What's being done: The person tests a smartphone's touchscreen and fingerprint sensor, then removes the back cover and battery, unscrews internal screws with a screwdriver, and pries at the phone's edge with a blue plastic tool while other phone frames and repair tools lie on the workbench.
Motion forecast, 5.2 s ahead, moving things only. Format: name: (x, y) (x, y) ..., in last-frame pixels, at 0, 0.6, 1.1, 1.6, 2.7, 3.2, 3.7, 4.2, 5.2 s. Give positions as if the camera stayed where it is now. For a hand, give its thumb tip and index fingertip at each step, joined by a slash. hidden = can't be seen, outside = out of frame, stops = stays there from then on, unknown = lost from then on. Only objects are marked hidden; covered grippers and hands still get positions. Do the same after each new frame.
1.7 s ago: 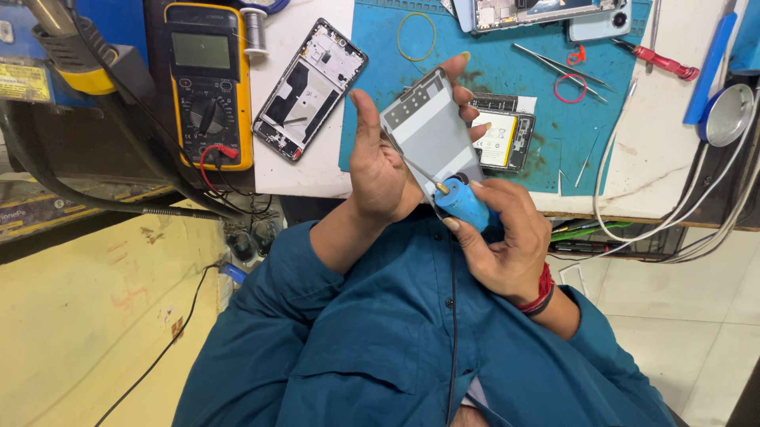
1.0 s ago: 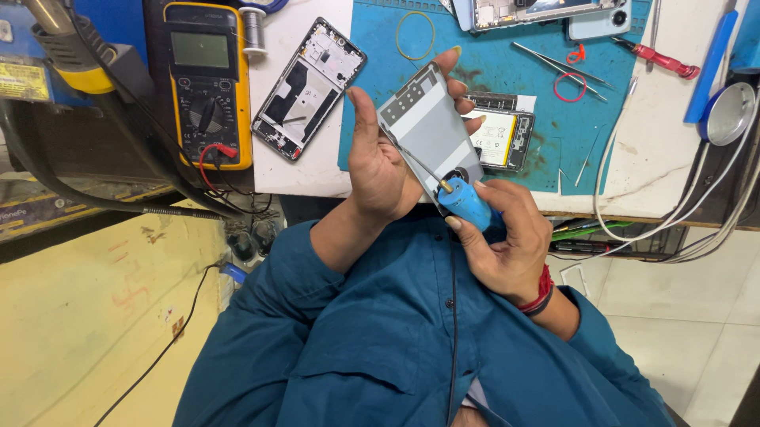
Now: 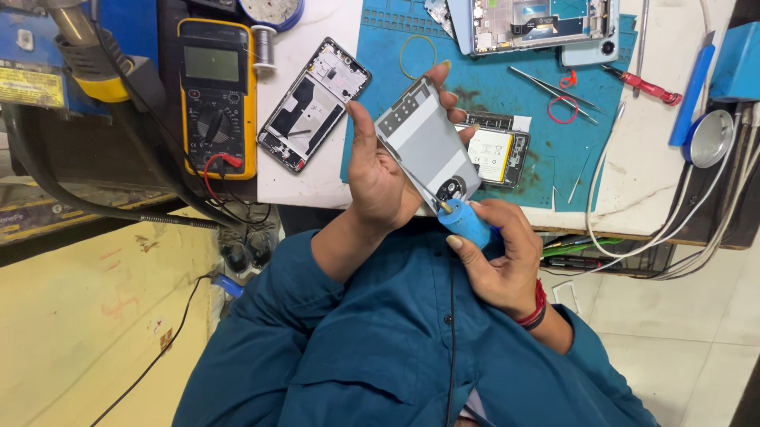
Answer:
grey phone back cover: (427, 145) (433, 160) (437, 159) (441, 159) (445, 163) (442, 168) stops
blue rotary glue remover tool: (468, 224) (488, 193) (480, 200) (474, 201) (474, 212) (488, 204) stops
left hand: (344, 102)/(440, 75) (352, 133)/(443, 85) (363, 157)/(436, 89) (373, 170)/(441, 92) (367, 158)/(457, 100) stops
right hand: (451, 237)/(477, 207) (473, 202)/(504, 176) (464, 211)/(490, 183) (460, 214)/(483, 184) (459, 225)/(489, 194) (467, 214)/(500, 188) stops

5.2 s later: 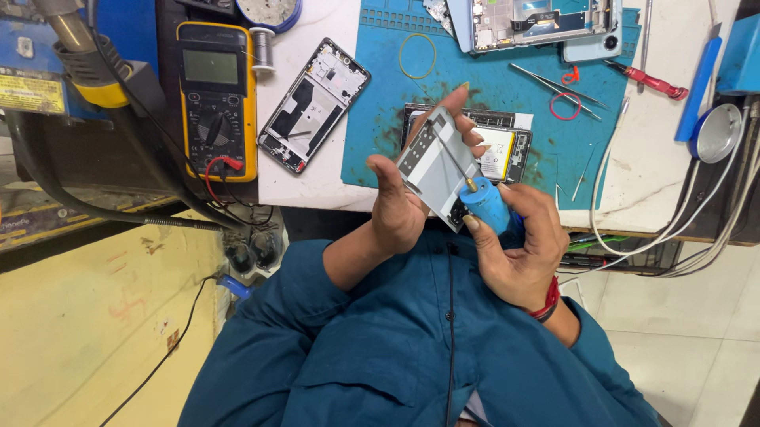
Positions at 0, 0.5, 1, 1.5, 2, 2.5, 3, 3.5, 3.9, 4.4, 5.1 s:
grey phone back cover: (439, 168) (441, 173) (446, 204) (439, 185) (447, 145) (437, 172) (394, 139) (363, 69) stops
blue rotary glue remover tool: (488, 208) (509, 198) (517, 175) (647, 157) (475, 196) (513, 203) (653, 112) (684, 121) stops
opened smartphone with exposed battery and loose screen: (490, 152) (490, 152) (490, 152) (490, 152) (490, 152) (490, 152) (490, 152) (463, 146) (468, 138) (482, 133) (479, 131)
red screwdriver: (650, 81) (650, 81) (650, 81) (650, 81) (650, 81) (650, 81) (662, 68) (664, 43) stops
left hand: (365, 162)/(455, 100) (370, 146)/(469, 106) (421, 126)/(489, 146) (399, 105)/(481, 117) (401, 121)/(474, 99) (377, 123)/(461, 100) (310, 90)/(401, 56) unknown
right hand: (470, 216)/(504, 189) (486, 213)/(521, 176) (498, 166)/(502, 144) (587, 155)/(615, 141) (445, 194)/(467, 168) (464, 205)/(482, 193) (634, 120)/(680, 91) (460, 185)/(468, 118) (466, 178)/(489, 122) (487, 158)/(503, 118) (487, 149)/(491, 118)

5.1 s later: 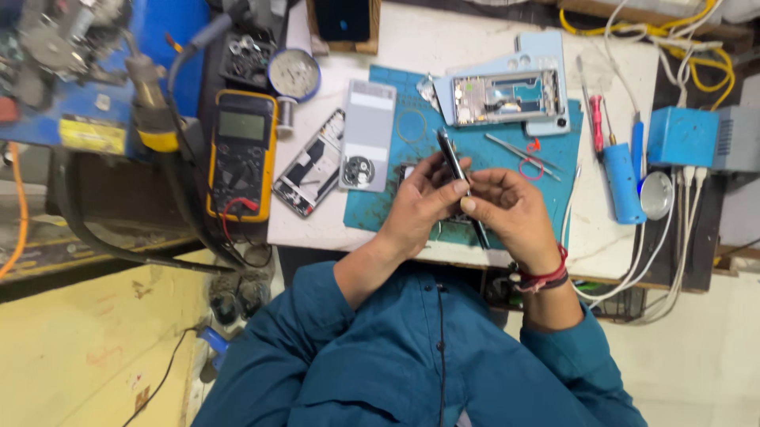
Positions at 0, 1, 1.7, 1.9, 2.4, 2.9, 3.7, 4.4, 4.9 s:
opened smartphone with exposed battery and loose screen: (463, 187) (461, 188) (468, 185) (465, 185) (461, 185) (453, 175) (439, 181) (438, 186) (445, 192)
left hand: (459, 184)/(456, 153) (446, 188)/(448, 153) (446, 202)/(445, 153) (444, 202)/(441, 153) (443, 200)/(431, 153) (432, 201)/(405, 146) (427, 200)/(396, 150) (430, 214)/(395, 158) (440, 235)/(395, 166)
right hand: (470, 202)/(473, 178) (473, 217)/(491, 184) (453, 244)/(466, 201) (453, 242)/(464, 202) (480, 231)/(482, 205) (527, 216)/(547, 209) (649, 168)/(656, 159) (620, 180)/(629, 175) (616, 174)/(624, 170)

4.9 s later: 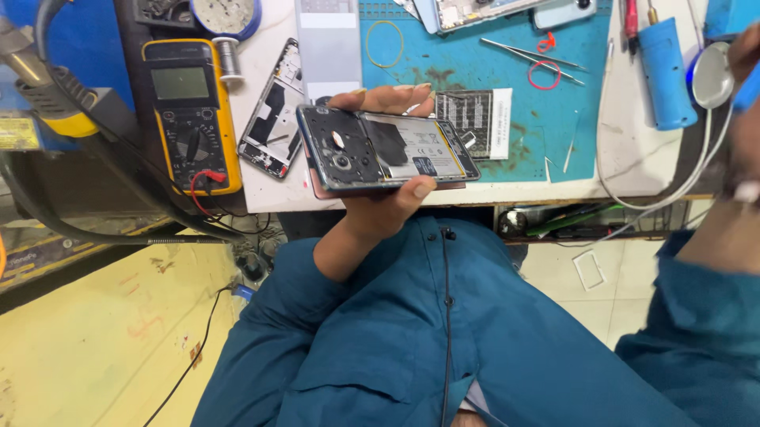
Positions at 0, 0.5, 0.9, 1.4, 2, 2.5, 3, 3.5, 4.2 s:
opened smartphone with exposed battery and loose screen: (386, 151) (379, 173) (379, 177) (381, 192) (379, 194) stops
blue utility knife: hidden (577, 239) (543, 247) (540, 243) (535, 234) (532, 230) (541, 231) (533, 227) (541, 229)
left hand: (429, 180)/(363, 100) (428, 209)/(353, 124) (425, 219)/(351, 126) (433, 243)/(357, 145) (434, 243)/(359, 151) (430, 245)/(358, 156) (434, 246)/(356, 152) (432, 248)/(359, 158) (437, 247)/(353, 150)
right hand: (661, 61)/(672, 53) (542, 241)/(546, 220) (508, 247)/(525, 225) (503, 241)/(513, 226) (507, 246)/(512, 219) (512, 247)/(513, 217) (514, 245)/(521, 218) (514, 244)/(513, 214) (515, 245)/(517, 220)

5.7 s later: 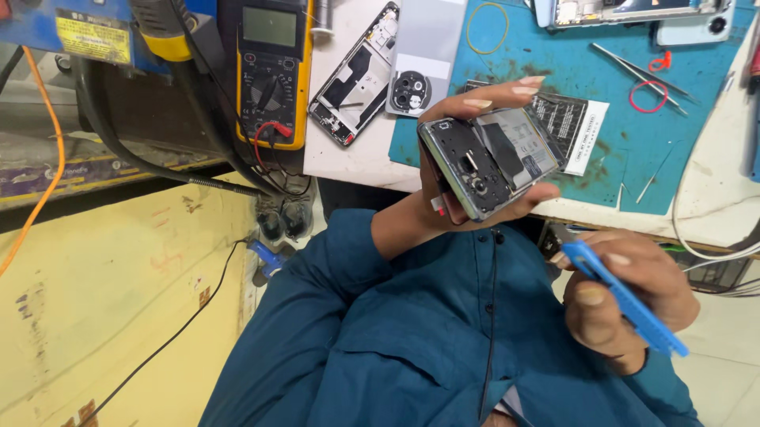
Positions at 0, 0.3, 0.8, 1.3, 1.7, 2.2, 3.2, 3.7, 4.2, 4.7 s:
opened smartphone with exposed battery and loose screen: (489, 160) (476, 155) (476, 153) (463, 114) (477, 128) (481, 131) (489, 132) (491, 135) stops
blue utility knife: (623, 297) (751, 316) outside stops
metal tweezers: (641, 75) (641, 75) (641, 75) (641, 75) (641, 75) (626, 68) (592, 269) (564, 247) (566, 252) (555, 258)
left hand: (551, 196)/(482, 113) (535, 184)/(471, 114) (527, 181)/(478, 116) (533, 183)/(475, 111) (524, 158)/(467, 87) (531, 157)/(483, 91) (546, 154)/(490, 95) (548, 154)/(491, 95) (545, 156)/(489, 97) (541, 158)/(487, 103)
right hand: (594, 283)/(619, 254) (643, 227)/(638, 214) (669, 104)/(695, 91) (455, 212)/(417, 186) (311, 322)/(288, 310) (621, 89)/(634, 72) (542, 246)/(592, 233) (522, 229)/(553, 219) (531, 219)/(549, 219) (528, 220)/(541, 222)

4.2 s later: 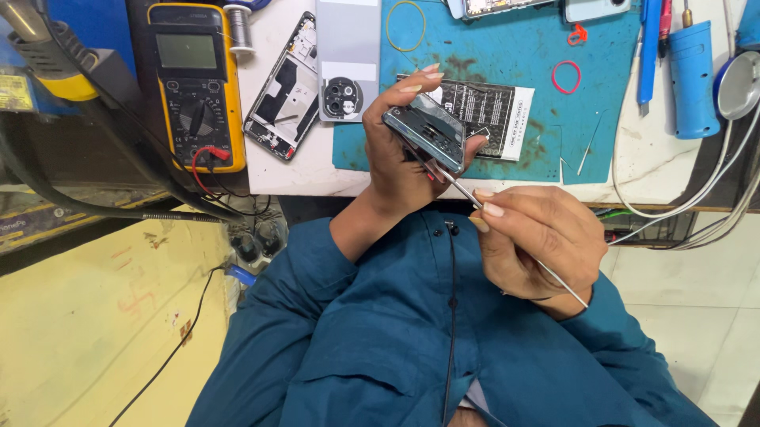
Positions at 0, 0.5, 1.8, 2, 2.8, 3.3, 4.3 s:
opened smartphone with exposed battery and loose screen: (425, 133) (424, 135) (425, 137) (426, 139) (409, 114) (401, 121) (423, 129)
metal tweezers: (511, 236) (501, 244) (506, 241) (518, 249) (561, 230) (605, 178) (510, 211)
left hand: (484, 143)/(415, 93) (480, 145)/(414, 99) (482, 145)/(414, 101) (486, 149)/(415, 103) (448, 136)/(394, 74) (423, 132)/(386, 71) (462, 154)/(413, 77)
right hand: (475, 208)/(488, 206) (473, 210)/(481, 210) (468, 202)/(476, 200) (474, 215)/(491, 214) (525, 225)/(554, 205) (574, 169)/(556, 168) (481, 171)/(491, 151)

